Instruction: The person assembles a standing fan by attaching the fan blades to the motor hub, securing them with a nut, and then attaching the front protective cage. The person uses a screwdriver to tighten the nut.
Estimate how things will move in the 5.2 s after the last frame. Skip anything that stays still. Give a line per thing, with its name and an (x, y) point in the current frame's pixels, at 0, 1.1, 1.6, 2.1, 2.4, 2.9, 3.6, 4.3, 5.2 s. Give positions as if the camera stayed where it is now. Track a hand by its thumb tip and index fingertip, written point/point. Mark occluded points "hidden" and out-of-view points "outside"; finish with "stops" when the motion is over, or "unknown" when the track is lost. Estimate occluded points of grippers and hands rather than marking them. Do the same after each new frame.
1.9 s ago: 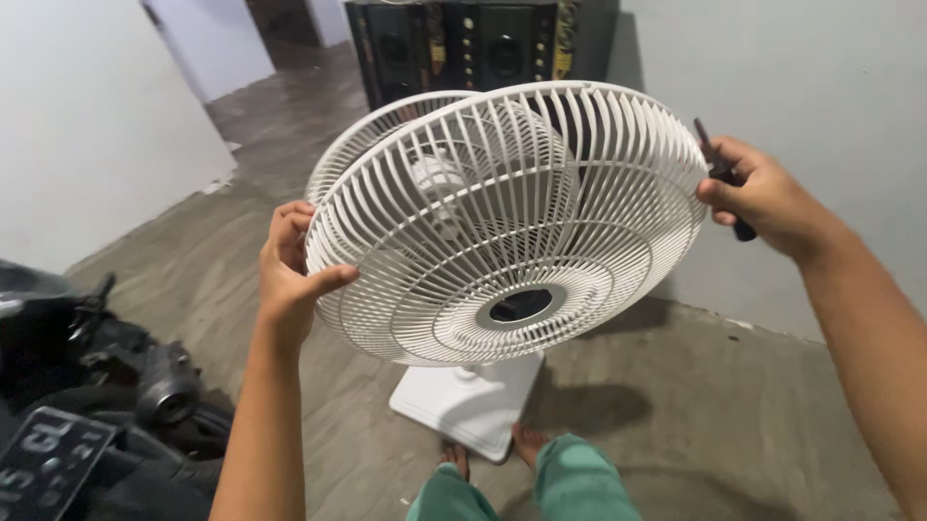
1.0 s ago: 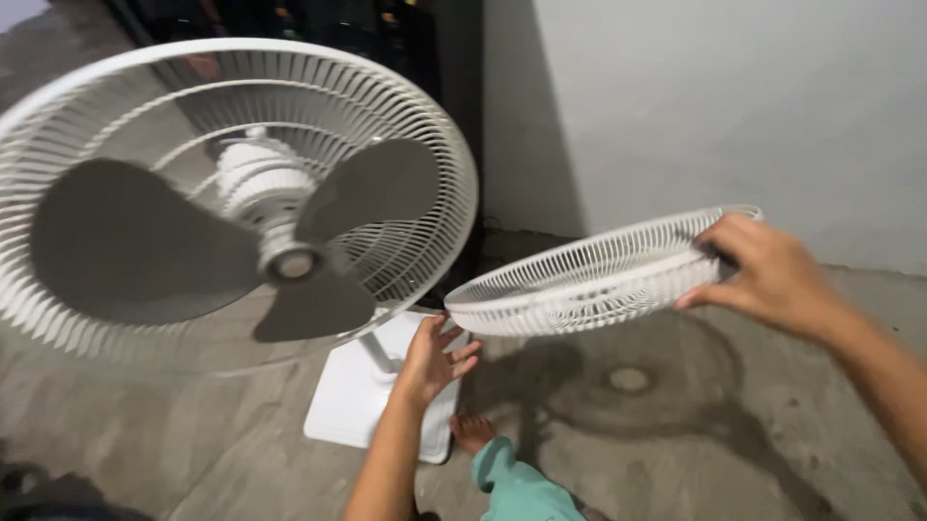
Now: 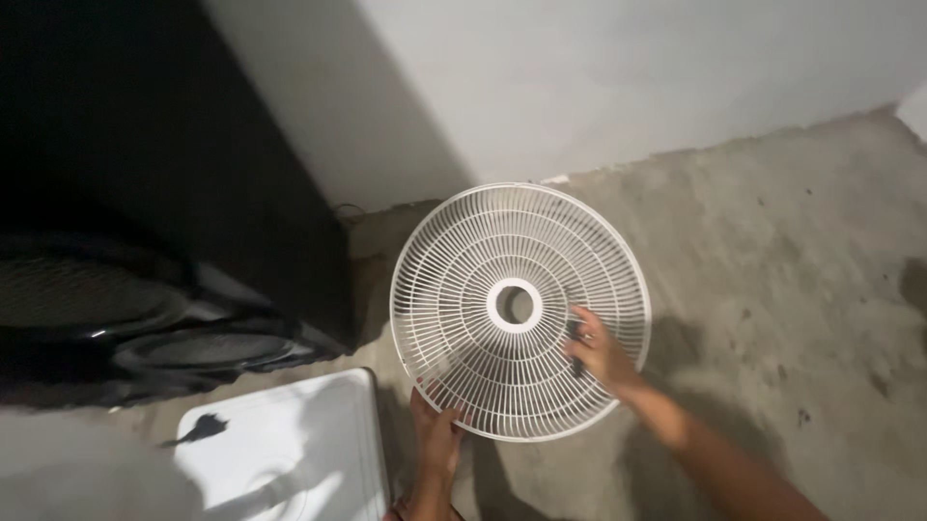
white front fan cage: (519, 310) (498, 317) (502, 319) (503, 336) stops
black screwdriver: (578, 353) (518, 370) (522, 369) hidden hidden hidden hidden hidden outside
left hand: (458, 412)/(425, 379) (451, 404)/(425, 384) (450, 400)/(398, 392) (432, 345)/(432, 332) (379, 327)/(390, 291) unknown
right hand: (570, 348)/(574, 312) (509, 364)/(521, 344) (509, 379)/(526, 355) (481, 323)/(497, 308) (448, 285)/(448, 260) unknown

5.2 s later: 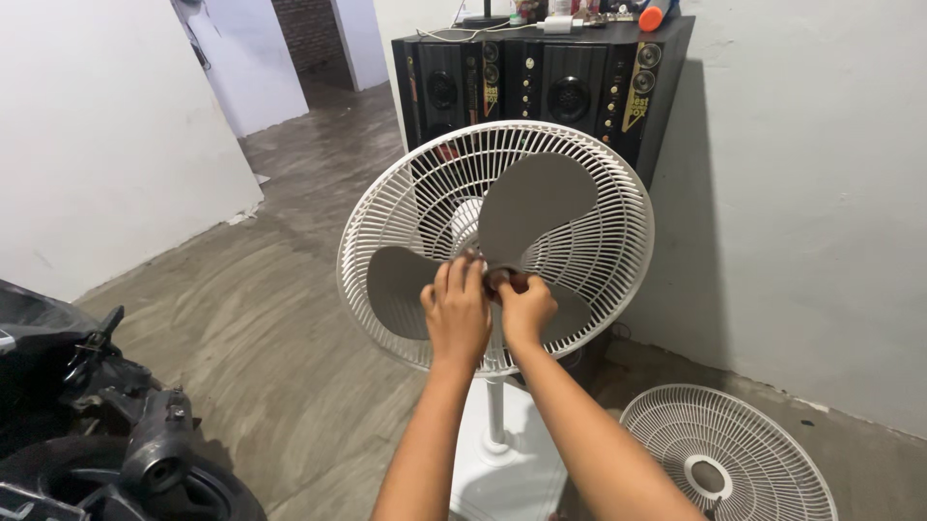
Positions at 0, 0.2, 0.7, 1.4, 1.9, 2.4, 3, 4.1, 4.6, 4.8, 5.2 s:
grey three-blade fan propeller: (495, 272) (498, 270) (506, 274) (512, 273) (522, 273) (517, 266) stops
white blade nut: (501, 281) (503, 277) (509, 282) (519, 275) (531, 280) (526, 270) stops
left hand: (482, 292)/(476, 261) (490, 266)/(468, 250) (488, 282)/(488, 298) (504, 277)/(479, 285) (516, 276)/(490, 301) (513, 273)/(499, 280) stops
right hand: (497, 275)/(510, 282) (504, 279)/(512, 276) (500, 283)/(514, 271) (516, 280)/(524, 267) (523, 274)/(528, 270) (518, 282)/(523, 274) (520, 281)/(529, 272) (519, 275)/(529, 279) (522, 278)/(534, 286) (525, 278)/(538, 287) (515, 283)/(533, 274)

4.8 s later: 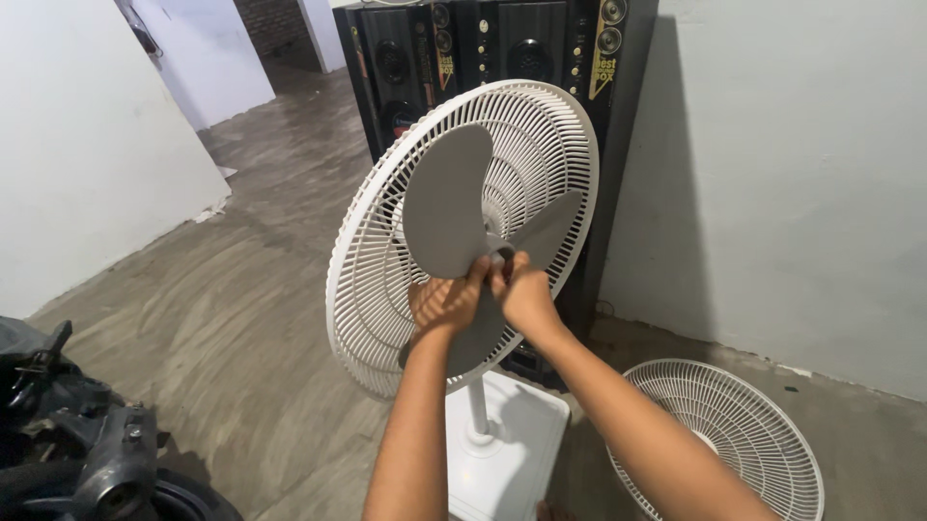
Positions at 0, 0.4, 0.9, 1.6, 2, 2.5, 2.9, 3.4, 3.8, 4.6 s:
right hand: (494, 265)/(509, 273) (485, 271)/(503, 260) (487, 265)/(500, 258) (497, 287)/(502, 267) (493, 285)/(506, 268) (488, 286)/(505, 263) (487, 287)/(499, 264) (486, 283)/(500, 263) (485, 292)/(506, 264) (506, 263)/(500, 300)

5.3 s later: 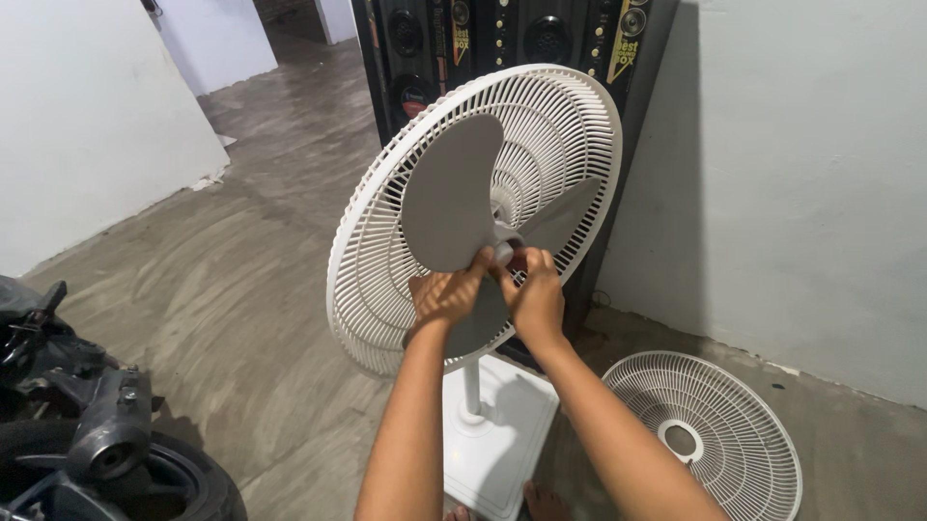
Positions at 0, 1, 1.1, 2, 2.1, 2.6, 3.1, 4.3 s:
white blade nut: (503, 253) (502, 253) (501, 255) (509, 257) (508, 257) (507, 258) (503, 261) (552, 285)
left hand: (489, 247)/(474, 247) (487, 248)/(475, 247) (487, 252)/(475, 250) (490, 253)/(477, 254) (492, 256)/(476, 253) (490, 260)/(480, 252) (486, 254)/(477, 254) (518, 300)/(525, 282)
right hand: (496, 267)/(518, 256) (510, 259)/(518, 270) (502, 274)/(516, 255) (510, 281)/(522, 254) (508, 280)/(515, 251) (508, 250)/(523, 268) (502, 275)/(511, 254) (567, 289)/(553, 268)

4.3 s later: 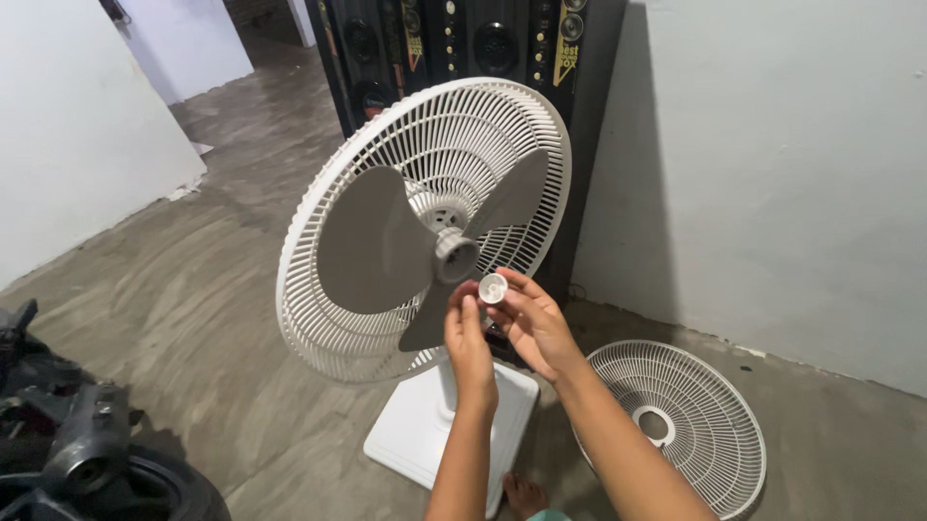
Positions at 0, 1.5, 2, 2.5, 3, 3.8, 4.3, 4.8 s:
grey three-blade fan propeller: (455, 255) (455, 255) (455, 255) (455, 255) (449, 271) (447, 278) (458, 270) (455, 272)
white blade nut: (492, 288) outside outside stops
left hand: (467, 302)/(475, 284) (593, 67)/(579, 58) (588, 56)/(581, 51) (495, 185)/(514, 174) (427, 320)/(432, 304) (425, 321)/(418, 300) (435, 306)/(433, 293) (434, 298)/(424, 291)
right hand: (512, 290)/(501, 270) outside outside (527, 234)/(526, 220) (450, 305)/(475, 257) (431, 293)/(441, 250) (437, 295)/(433, 283) (429, 294)/(453, 242)

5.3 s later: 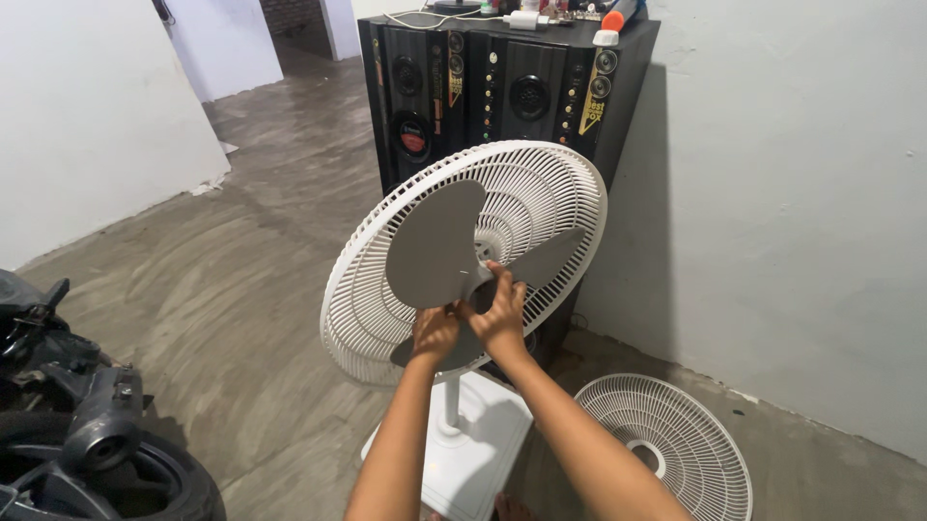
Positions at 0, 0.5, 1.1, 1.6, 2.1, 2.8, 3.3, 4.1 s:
grey three-blade fan propeller: (481, 291) (482, 287) (485, 287) (529, 323) (540, 333) (602, 353) (566, 378) (523, 427)
left hand: (453, 313)/(449, 301) (442, 299)/(443, 292) (452, 284)/(455, 272) (468, 277)/(479, 266) (473, 277)/(474, 262) (493, 370)/(488, 333) (540, 391)/(507, 340) (521, 329)/(516, 306)
right hand: (462, 310)/(458, 302) (461, 308)/(486, 257) (464, 304)/(496, 258) (506, 343)/(534, 296) (518, 343)/(540, 308) (639, 373)/(614, 300) (605, 377)/(568, 328) (564, 387)/(555, 356)

